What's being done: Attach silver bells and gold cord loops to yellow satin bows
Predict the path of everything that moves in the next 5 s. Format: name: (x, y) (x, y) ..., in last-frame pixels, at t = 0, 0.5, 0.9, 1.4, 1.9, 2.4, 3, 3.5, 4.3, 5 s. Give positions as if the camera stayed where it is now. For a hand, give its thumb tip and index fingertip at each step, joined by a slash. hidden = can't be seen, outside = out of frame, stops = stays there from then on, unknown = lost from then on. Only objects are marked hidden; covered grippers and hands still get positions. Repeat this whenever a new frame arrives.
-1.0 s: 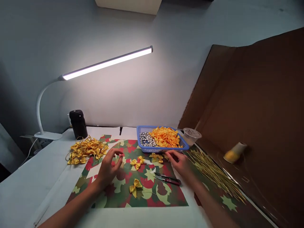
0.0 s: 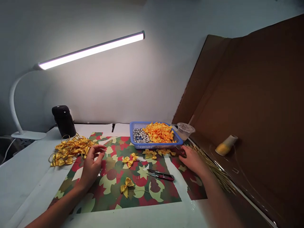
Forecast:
gold cord: hidden hidden (159, 156) (135, 184) (143, 174) (144, 184) (140, 190) (140, 189) (143, 193) (139, 193)
left hand: (104, 151)/(104, 149) (108, 153)/(108, 151) (118, 164)/(122, 163) (134, 185)/(134, 192) (136, 187)/(135, 192) (137, 188)/(138, 190) (136, 184)/(137, 188) (137, 189)/(139, 191) (140, 193)/(141, 194) (138, 189)/(139, 195)
right hand: (181, 155)/(179, 154) (184, 156)/(182, 159) (161, 157)/(161, 159) (143, 183)/(136, 184) (154, 166)/(149, 166) (142, 181)/(144, 179) (139, 181)/(142, 181) (139, 181)/(141, 183) (137, 182)/(140, 183) (137, 185)/(137, 187)

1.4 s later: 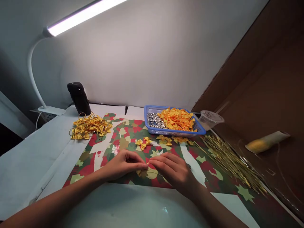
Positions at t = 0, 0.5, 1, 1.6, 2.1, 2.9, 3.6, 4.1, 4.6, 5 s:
gold cord: (148, 164) (156, 156) (158, 165) (153, 171) (153, 169) (156, 174) (152, 172) stops
left hand: (147, 165)/(146, 171) (148, 167)/(146, 170) (150, 168)/(150, 170) (149, 164)/(149, 168) (150, 168)/(151, 170) (153, 173)/(153, 173) (151, 169)/(151, 174) stops
right hand: (157, 164)/(149, 165) (169, 150)/(164, 149) (156, 162)/(158, 161) (153, 163)/(155, 163) (152, 162)/(154, 163) (151, 163)/(153, 164) (150, 166)/(149, 167) stops

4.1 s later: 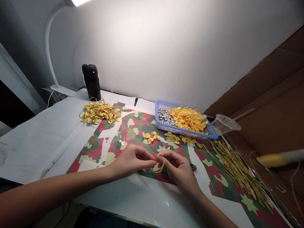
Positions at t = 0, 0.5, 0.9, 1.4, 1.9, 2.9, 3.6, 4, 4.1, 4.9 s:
yellow satin bow with silver bell: (151, 161) (151, 161) (151, 161) (151, 161) (151, 161) (151, 161) (145, 159) (151, 159) (151, 159) (154, 159)
left hand: (158, 162)/(156, 164) (157, 162)/(156, 163) (158, 162)/(156, 165) (155, 163)/(154, 165) (154, 165)/(154, 167) (152, 167)/(152, 169) (148, 165)/(139, 159) (151, 159)/(148, 162) (152, 159)/(150, 163) (155, 159)/(153, 159)
right hand: (158, 156)/(157, 159) (159, 156)/(158, 160) (158, 157)/(157, 160) (158, 157)/(156, 159) (158, 158)/(156, 161) (157, 161)/(157, 165) (163, 157)/(162, 161) (157, 159)/(157, 162) stops

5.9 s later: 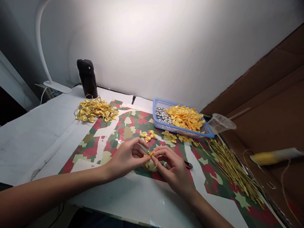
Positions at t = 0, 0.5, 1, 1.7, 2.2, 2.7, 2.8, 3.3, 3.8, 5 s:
gold cord: (153, 163) (149, 157) (145, 145) (148, 149) (147, 150) (150, 154) (150, 163) (156, 178) (153, 168) (149, 149)
yellow satin bow with silver bell: (150, 156) (148, 152) (148, 144) (153, 152) (153, 153) (152, 153) (153, 157) (159, 166) (155, 161) (149, 146)
left hand: (151, 159)/(147, 151) (150, 151)/(139, 147) (149, 147)/(148, 143) (153, 153)/(153, 148) (154, 154)/(153, 149) (153, 152)/(143, 149) (155, 157)/(143, 153) (154, 169)/(144, 168) (155, 164)/(144, 160) (151, 146)/(135, 145)
right hand: (153, 157)/(153, 160) (154, 157)/(153, 160) (173, 147)/(172, 148) (165, 155)/(165, 154) (163, 153)/(165, 154) (173, 149)/(177, 151) (176, 146)/(180, 148) (174, 146)/(176, 146) (157, 168)/(157, 174) (149, 162)/(151, 164)

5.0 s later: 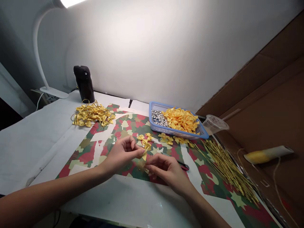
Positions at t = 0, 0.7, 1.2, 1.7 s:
gold cord: (145, 153) (140, 147) (143, 152) (144, 153)
left hand: (147, 149)/(131, 149) (146, 147)/(141, 147) (148, 153)/(148, 148) (149, 155)/(149, 151)
right hand: (146, 165)/(148, 168) (168, 155)/(168, 155) (161, 157)/(164, 156) (160, 157)/(162, 157)

